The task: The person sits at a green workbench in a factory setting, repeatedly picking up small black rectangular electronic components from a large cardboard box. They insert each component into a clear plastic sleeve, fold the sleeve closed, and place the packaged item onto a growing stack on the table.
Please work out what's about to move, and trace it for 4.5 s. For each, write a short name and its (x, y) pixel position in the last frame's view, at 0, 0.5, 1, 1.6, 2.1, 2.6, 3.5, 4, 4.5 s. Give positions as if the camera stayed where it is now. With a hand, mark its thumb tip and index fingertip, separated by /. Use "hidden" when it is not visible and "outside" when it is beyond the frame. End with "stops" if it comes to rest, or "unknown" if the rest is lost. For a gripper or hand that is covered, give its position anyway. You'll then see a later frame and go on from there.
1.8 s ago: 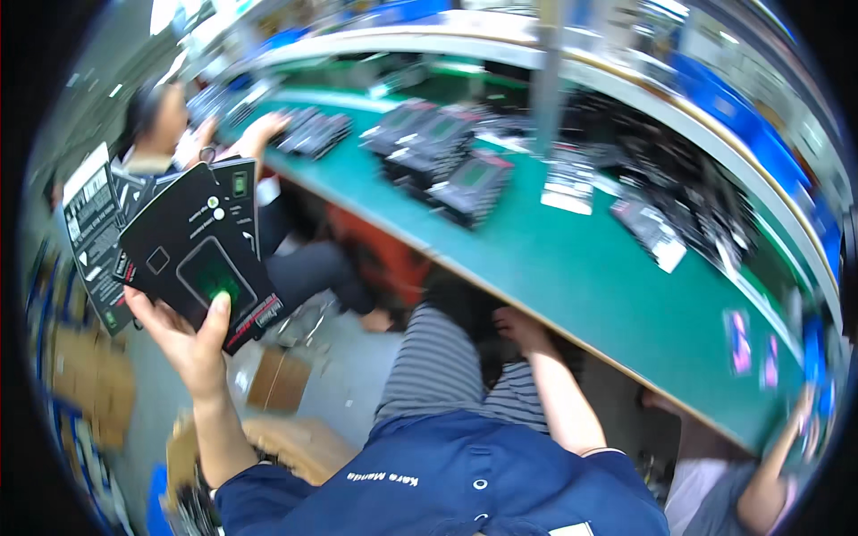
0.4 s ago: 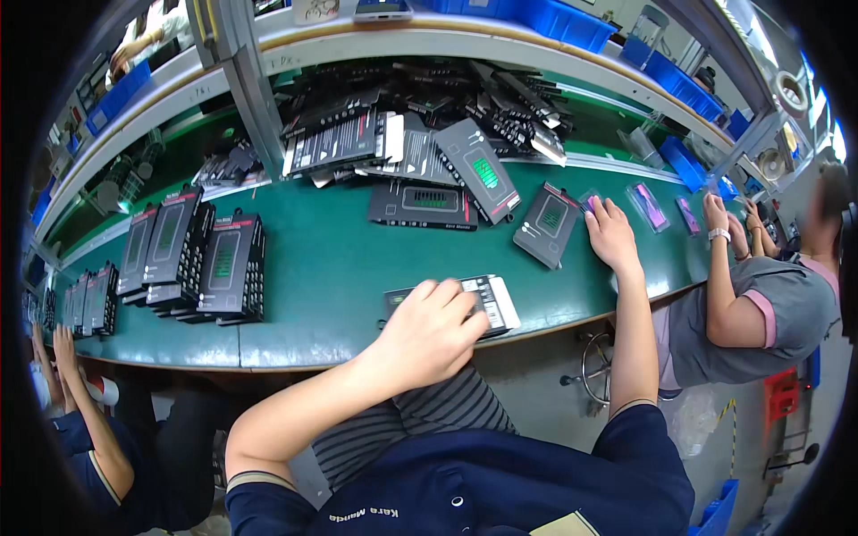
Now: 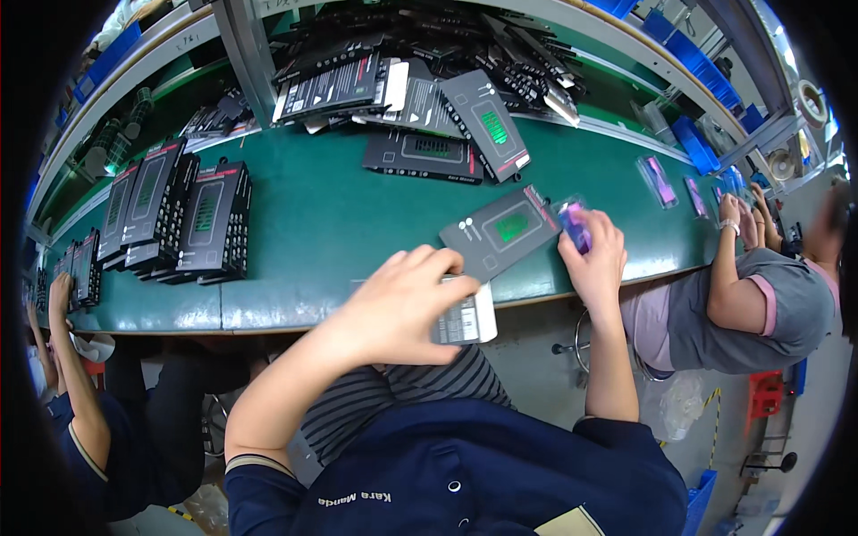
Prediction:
black battery box: (449, 311) (411, 262) (365, 290) (419, 294) (369, 267) (360, 296) (209, 212) stops
black battery box: (503, 230) (440, 213) (440, 213) (440, 213) (440, 213) (440, 213) (430, 295) (459, 314) (415, 281)
clear tray with purple battery: (575, 225) (595, 241) (486, 272) (455, 286) hidden hidden hidden hidden hidden
clear tray with purple battery: hidden hidden hidden hidden hidden (575, 199) (589, 178) (530, 243) (465, 283)
left hand: (455, 335)/(469, 281) (422, 287)/(405, 220) (372, 323)/(368, 245) (434, 319)/(431, 241) (371, 238)/(342, 224) (339, 242)/(302, 195) (385, 335)/(459, 306) (416, 315)/(430, 278) (413, 307)/(420, 227)
right hand: (569, 238)/(583, 215) (580, 254)/(605, 239) (485, 302)/(490, 259) (456, 309)/(453, 249) (429, 241)/(432, 220) (380, 324)/(411, 319) (579, 189)/(594, 176) (530, 263)/(549, 246) (486, 304)/(468, 276)

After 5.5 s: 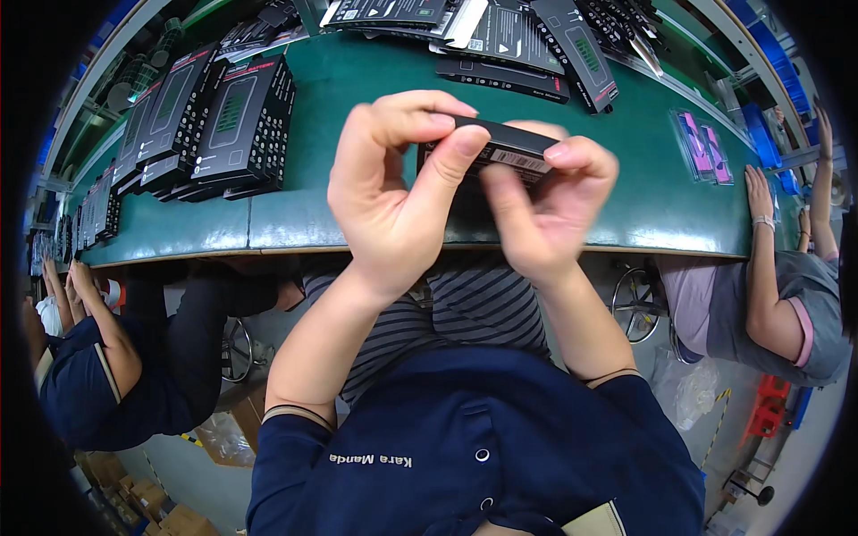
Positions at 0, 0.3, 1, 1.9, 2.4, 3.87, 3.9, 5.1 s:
black battery box: (485, 154) (410, 146) (233, 115) (233, 115) (233, 115) hidden hidden hidden
black battery box: (576, 51) (576, 51) (535, 187) (484, 206) (501, 142) (245, 86) (251, 79) (220, 107)
black battery box: hidden hidden (333, 89) (333, 89) (333, 89) (328, 100) (330, 107) (487, 181)
clear tray with purple battery: (693, 143) (693, 143) (693, 143) (565, 207) hidden hidden hidden hidden
clear tray with purple battery: (716, 154) (716, 154) (716, 154) (716, 154) (716, 154) (716, 154) (716, 154) (658, 158)
left hand: (465, 134)/(444, 99) (400, 131)/(350, 68) (536, 253)/(539, 177) (484, 238)/(488, 150) (529, 191)/(476, 87) (265, 91)/(260, 69) (264, 87)/(260, 68) (479, 225)/(487, 145)
right hand: (491, 171)/(547, 152) (438, 240)/(463, 226) (649, 118)/(667, 111) (574, 243)/(570, 204) (575, 144)/(532, 98) (344, 204)/(334, 149) (346, 216)/(338, 161) (648, 176)/(666, 165)

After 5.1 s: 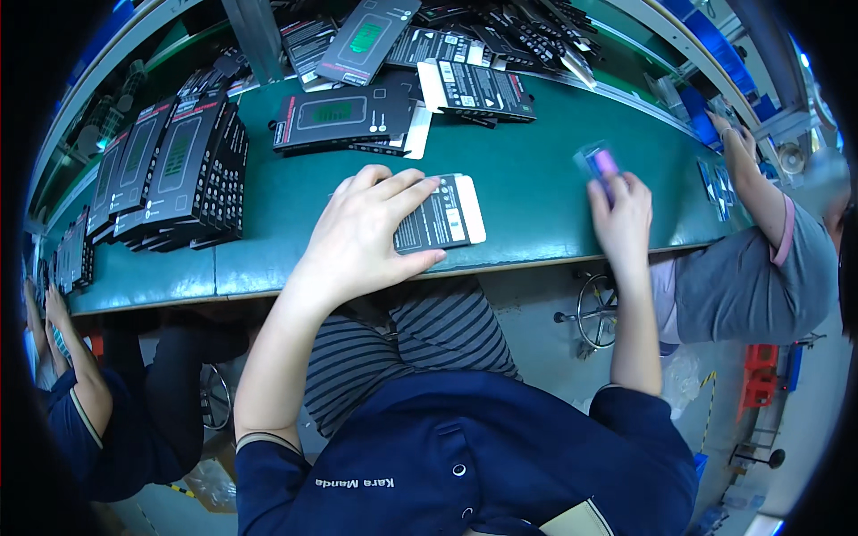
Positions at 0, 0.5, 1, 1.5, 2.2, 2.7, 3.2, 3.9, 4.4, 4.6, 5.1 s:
black battery box: (426, 214) (426, 238) (410, 204) (361, 213) (186, 151) (157, 155) (141, 161) stops
clear tray with purple battery: (601, 169) (489, 240) hidden hidden hidden hidden hidden hidden hidden hidden hidden
left hand: (428, 255)/(429, 179) (430, 273)/(431, 191) (472, 230)/(387, 158) (404, 177)/(378, 157) (328, 174)/(308, 140) (256, 155)/(235, 143) (419, 412)/(462, 291) outside/(571, 418) unknown
right hand: (594, 187)/(612, 174) (493, 270)/(481, 222) (487, 193)/(445, 145) (456, 181)/(497, 163) (254, 167)/(186, 164) (305, 221)/(280, 212) (292, 249)/(272, 235) (296, 244)/(273, 221) (304, 246)/(284, 231) (303, 247)/(282, 232) (296, 241)/(283, 229)

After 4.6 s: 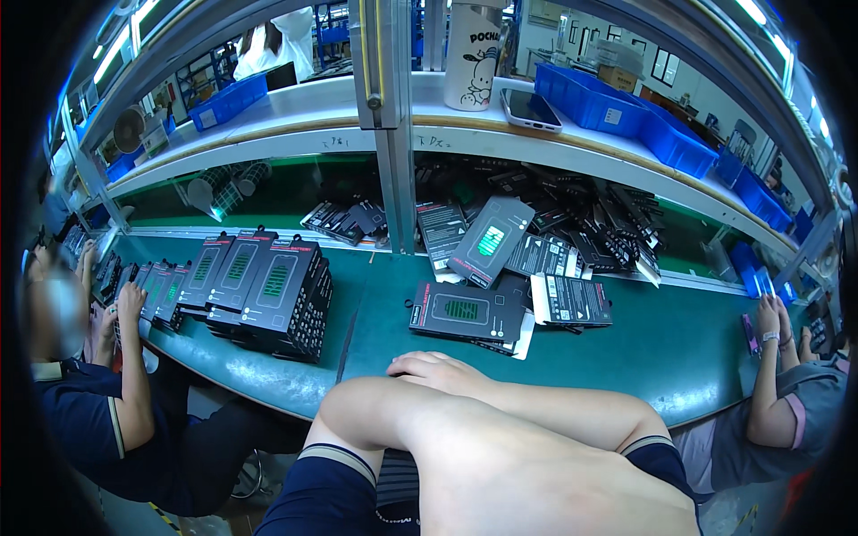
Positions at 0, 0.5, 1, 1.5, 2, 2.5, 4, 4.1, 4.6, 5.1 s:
black battery box: (466, 312) (466, 312) (466, 312) (466, 312) (466, 312) (466, 312) (476, 367) (519, 389) (521, 411) (522, 422)
clear tray with purple battery: hidden hidden hidden hidden hidden hidden (688, 343) (688, 343) (639, 382) (585, 460)
left hand: (616, 448)/(668, 529) (688, 534)/outside outside outside outside outside outside/(591, 490) (523, 459)/(530, 395) (511, 420)/(514, 382) (531, 439)/(535, 377)

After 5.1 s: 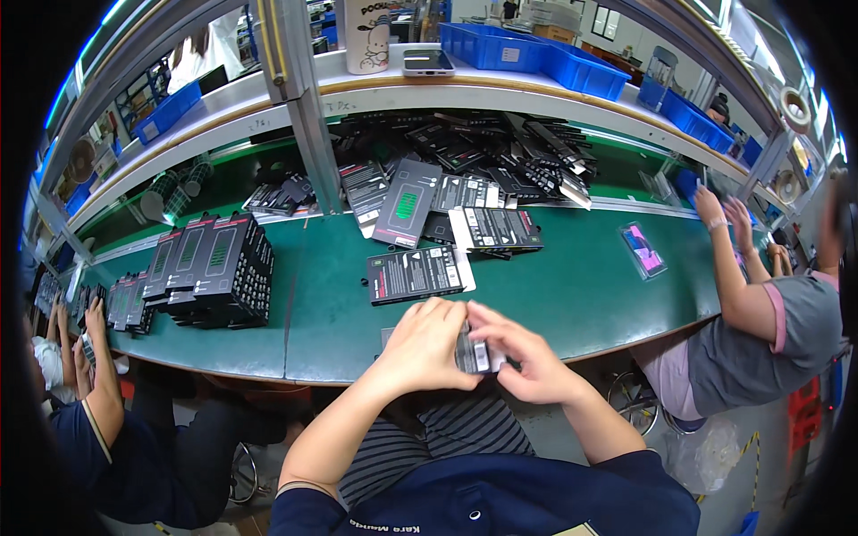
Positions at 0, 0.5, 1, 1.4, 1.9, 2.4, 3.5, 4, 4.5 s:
black battery box: (459, 348) (436, 316) (430, 333) (329, 303) (330, 308) (330, 308) (330, 308) (330, 308) hidden
black battery box: (420, 273) (420, 273) (420, 273) (419, 290) (456, 334) (459, 344) (447, 316) (444, 312) (369, 298)
clear tray with purple battery: (642, 251) (642, 251) (642, 251) (642, 251) (608, 260) (510, 342) hidden hidden hidden
left hand: (477, 369)/(467, 305) (428, 297)/(407, 290) (374, 303)/(357, 275) (316, 313)/(305, 285) (453, 367)/(447, 331) (454, 377)/(453, 316) (437, 310)/(409, 299) (455, 313)/(423, 291) (371, 301)/(338, 254)
right hand: (501, 360)/(480, 322) (464, 312)/(459, 299) (434, 342)/(464, 340) (430, 341)/(428, 307) (603, 282)/(612, 265) (526, 373)/(513, 343) (441, 331)/(473, 301) (446, 329)/(478, 294) (416, 365)/(422, 344)

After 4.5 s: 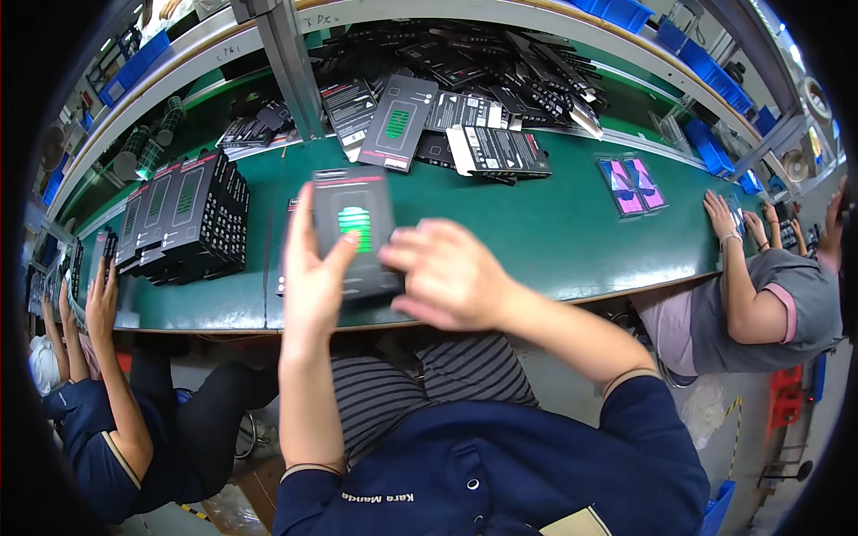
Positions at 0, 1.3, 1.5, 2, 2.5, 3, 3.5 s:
black battery box: (353, 230) (308, 239) stops
black battery box: (499, 151) (482, 266) (476, 255) (446, 235) (437, 252) (438, 256) (327, 240)
clear tray with purple battery: (621, 186) (544, 268) (511, 247) (449, 219) hidden hidden hidden
left hand: (354, 233)/(315, 183) (486, 301)/(482, 234) (488, 294)/(471, 220) (490, 262)/(398, 196) (423, 227)/(398, 216) (431, 235)/(406, 219) (325, 241)/(291, 202)
right hand: (408, 305)/(415, 282) (542, 293)/(525, 263) (540, 257)/(542, 198) (492, 215)/(456, 193) (470, 237)/(462, 221) (473, 243)/(498, 229) (395, 294)/(380, 262)

